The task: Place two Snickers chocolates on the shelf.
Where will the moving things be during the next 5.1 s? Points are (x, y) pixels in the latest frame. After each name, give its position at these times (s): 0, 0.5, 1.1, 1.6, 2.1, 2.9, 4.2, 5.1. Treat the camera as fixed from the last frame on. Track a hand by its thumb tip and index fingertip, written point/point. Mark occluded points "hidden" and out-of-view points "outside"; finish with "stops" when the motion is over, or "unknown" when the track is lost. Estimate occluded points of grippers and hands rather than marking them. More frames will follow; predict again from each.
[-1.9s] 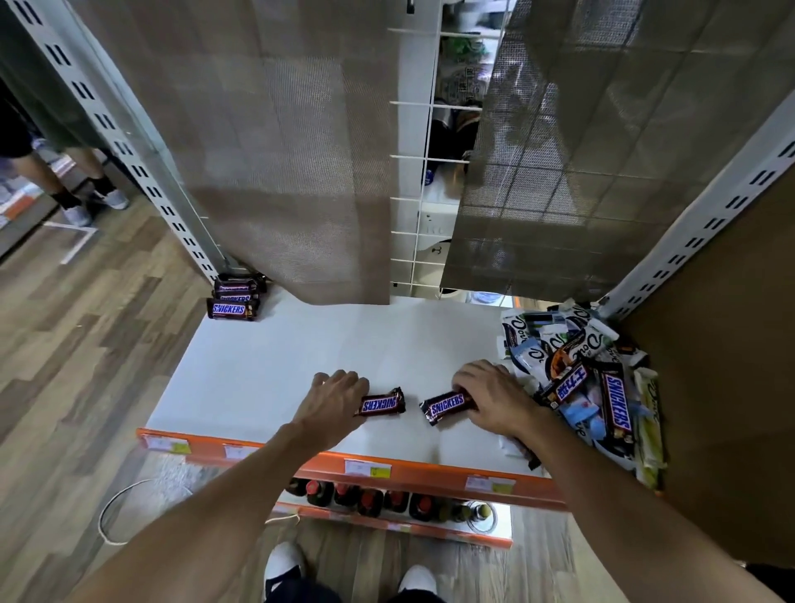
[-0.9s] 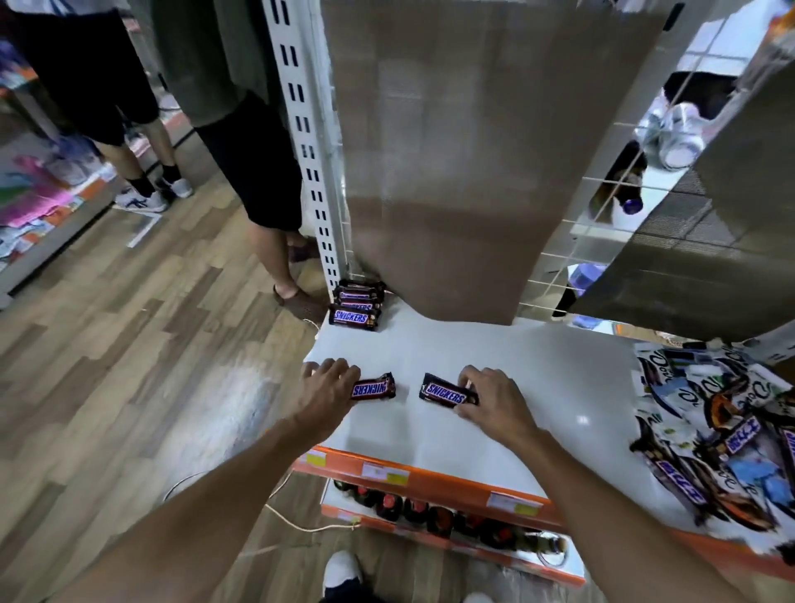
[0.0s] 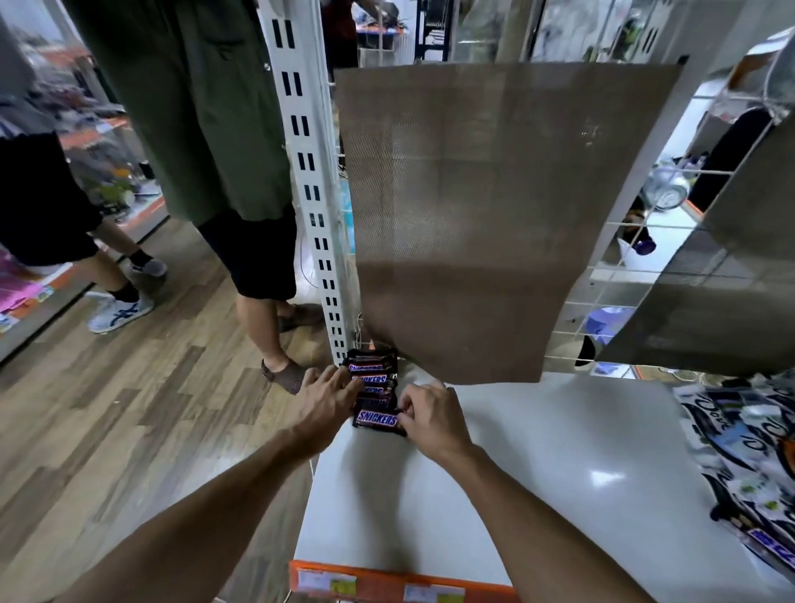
Snickers bar: (764, 545) (764, 545) (764, 545) (764, 545) (764, 545) (764, 545) (615, 523) (571, 483)
Snickers bar: outside outside outside outside outside outside (709, 540) (699, 540)
left hand: (354, 417)/(356, 389) (335, 430)/(352, 384) (371, 435)/(371, 378) (490, 462)/(484, 396) (724, 536)/(707, 460) (730, 598)/(744, 533) (587, 578)/(581, 528) (559, 538)/(544, 504)
right hand: (401, 413)/(401, 409) (389, 404)/(387, 403) (388, 430)/(392, 375) (529, 464)/(534, 407) outside outside (759, 597)/(768, 578) (730, 578)/(736, 554)

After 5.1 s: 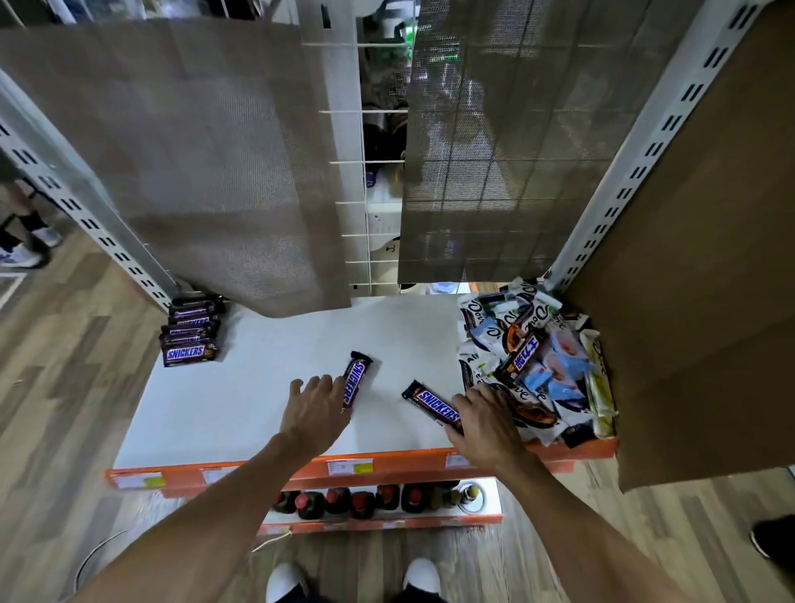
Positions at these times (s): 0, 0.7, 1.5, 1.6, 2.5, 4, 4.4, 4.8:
Snickers bar: (354, 380) (349, 394) (288, 391) (277, 390) (258, 322) (255, 307) stops
Snickers bar: (436, 405) (431, 403) (379, 373) (363, 369) (273, 307) (266, 295) stops
left hand: (339, 421)/(331, 399) (310, 416)/(328, 386) (261, 425)/(263, 401) (249, 417)/(252, 395) (234, 323)/(242, 314) (234, 337)/(237, 320) (298, 354)/(307, 327) (416, 366)/(433, 339)
right hand: (443, 425)/(455, 410) (446, 432)/(457, 415) (400, 390)/(406, 375) (384, 379)/(387, 365) (289, 311)/(290, 305) (304, 307)/(296, 304) (389, 341)/(386, 323) (562, 368)/(565, 347)

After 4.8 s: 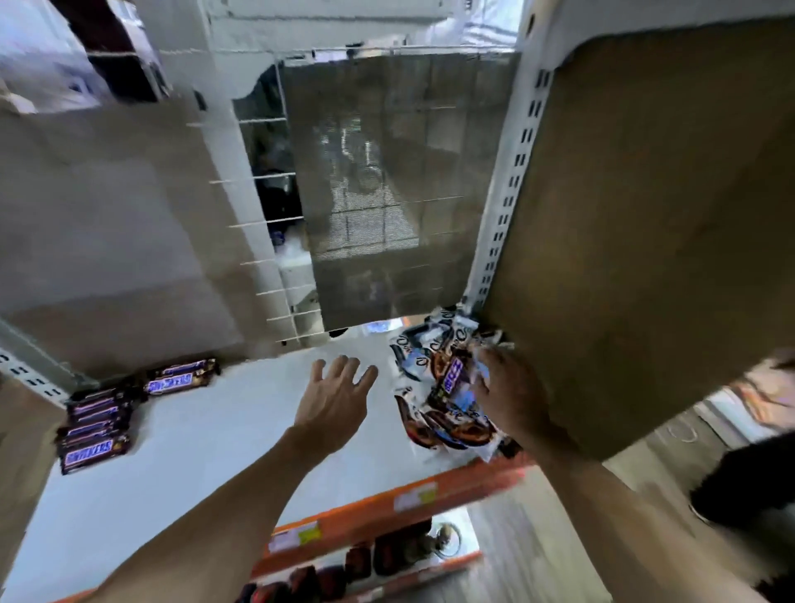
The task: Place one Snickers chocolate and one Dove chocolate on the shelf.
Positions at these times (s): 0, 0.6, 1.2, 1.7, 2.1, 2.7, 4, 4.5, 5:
Snickers bar: (451, 375) (448, 370) (396, 412) (371, 459) (355, 459) (337, 470) (332, 466) (311, 467) (290, 471)
blue and pink Dove bar: (485, 390) (485, 390) (485, 390) (485, 390) (485, 390) (485, 390) (461, 400) (374, 448) (356, 447)
left hand: (346, 411)/(359, 380) (451, 408)/(466, 377) (383, 432)/(412, 404) (356, 451)/(367, 426) (335, 456)/(343, 435) (335, 477)/(325, 448) (322, 479)/(315, 450) (288, 484)/(287, 460) (260, 507)/(260, 481)
right hand: (481, 382)/(480, 362) (483, 396)/(493, 383) (451, 411)/(460, 386) (468, 428)/(475, 415) (456, 427)/(467, 416) (449, 427)/(441, 425) (467, 450)/(491, 420) (410, 484)/(412, 449) (378, 466)/(383, 436)

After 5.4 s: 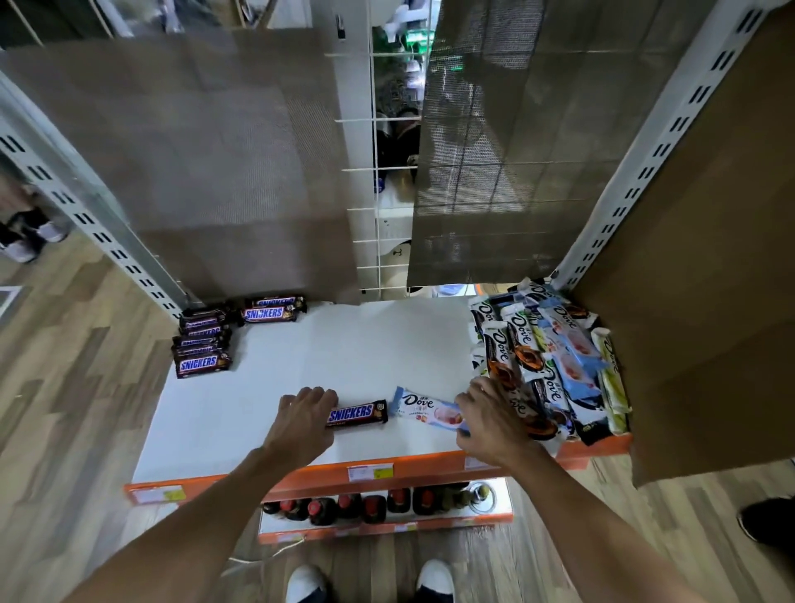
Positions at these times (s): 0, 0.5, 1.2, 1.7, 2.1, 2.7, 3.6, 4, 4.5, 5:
Snickers bar: (354, 414) (336, 407) (284, 368) (284, 332) (280, 322) stops
blue and pink Dove bar: (429, 409) (416, 399) (359, 350) (345, 310) (342, 298) (343, 303) (341, 307) (347, 302) stops
left hand: (318, 442)/(327, 417) (300, 441)/(308, 414) (252, 383)/(259, 364) (252, 349)/(264, 325) (249, 339)/(264, 319) (253, 337)/(263, 319) (258, 349)/(263, 332) (265, 347)/(269, 330) (268, 344)/(272, 330) (279, 353)/(283, 325)
right hand: (459, 430)/(463, 410) (445, 418)/(448, 398) (382, 369)/(390, 352) (382, 325)/(373, 307) (388, 312)/(372, 295) (382, 313)/(374, 297) (366, 309)/(371, 300) (390, 316)/(380, 301) (387, 313)/(378, 294) (376, 323)/(380, 297)

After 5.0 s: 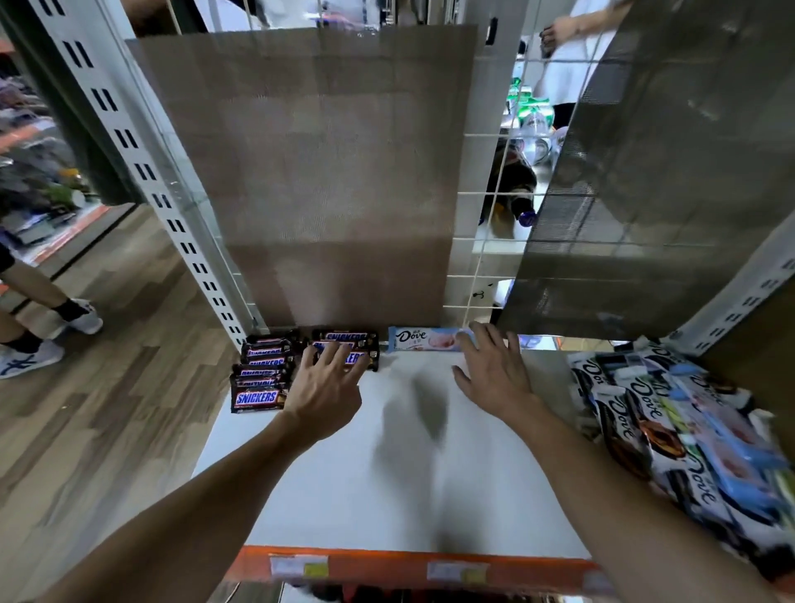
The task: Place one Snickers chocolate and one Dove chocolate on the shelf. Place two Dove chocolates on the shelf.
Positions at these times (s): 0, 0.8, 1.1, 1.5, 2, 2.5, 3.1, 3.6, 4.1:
white and brown Dove bar: (620, 425) (620, 425) (620, 425) (620, 425) (606, 414) (545, 434) (482, 477) (434, 474) (425, 455)
white and brown Dove bar: (668, 519) (668, 519) (668, 519) (668, 519) (668, 519) (659, 518) (601, 492) (533, 462) (474, 402)
left hand: (347, 397)/(354, 363) (482, 473)/(491, 412) (546, 503)/(554, 441) (588, 515)/(616, 451) (603, 465)/(645, 420) (521, 489)/(553, 463) (443, 505)/(471, 474) (375, 515)/(400, 483) (381, 482)/(403, 441)
right hand: (459, 372)/(466, 342) (622, 511)/(639, 456) (724, 565)/(739, 529) (706, 582)/(716, 546) (690, 587)/(715, 552) (694, 577)/(707, 543) (638, 529)/(630, 475) (572, 481)/(569, 449) (501, 424)/(506, 400)

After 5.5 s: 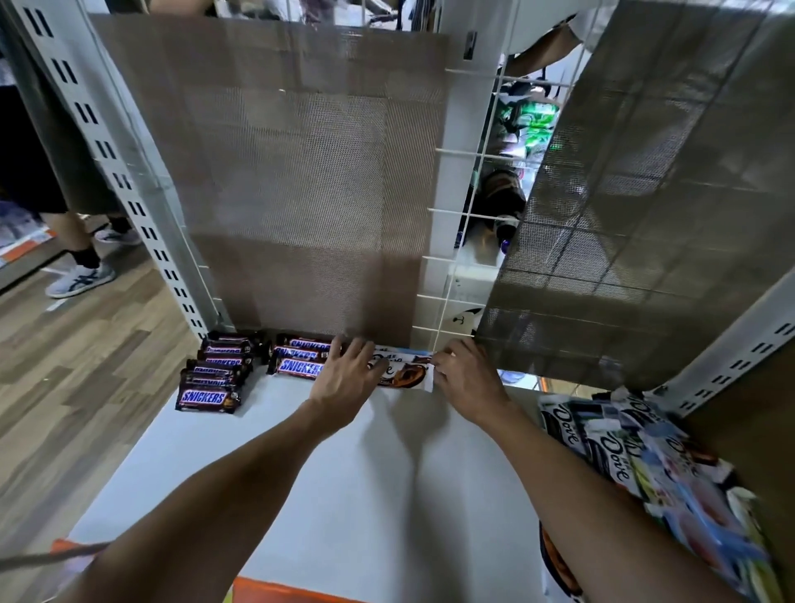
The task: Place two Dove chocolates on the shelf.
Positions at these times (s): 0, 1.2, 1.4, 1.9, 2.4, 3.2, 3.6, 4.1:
white and dark Dove bar: hidden hidden (549, 532) (549, 532) (545, 539) (514, 543) (480, 551) (415, 534)
blue and pink Dove bar: (699, 532) (699, 532) (699, 532) (699, 532) (695, 542) (631, 571) (575, 556) (486, 521)
left hand: (340, 405)/(369, 370) (460, 508)/(487, 440) (499, 555)/(527, 484) outside/(592, 540) (499, 582)/(565, 529) (476, 581)/(525, 527) (432, 583)/(472, 548) (345, 577)/(383, 528)
right hand: (445, 379)/(438, 368) (536, 540)/(552, 484) (595, 598)/(613, 532) outside (674, 595)/(721, 561) outside/(681, 602) outside/(624, 592) (540, 564)/(528, 517)

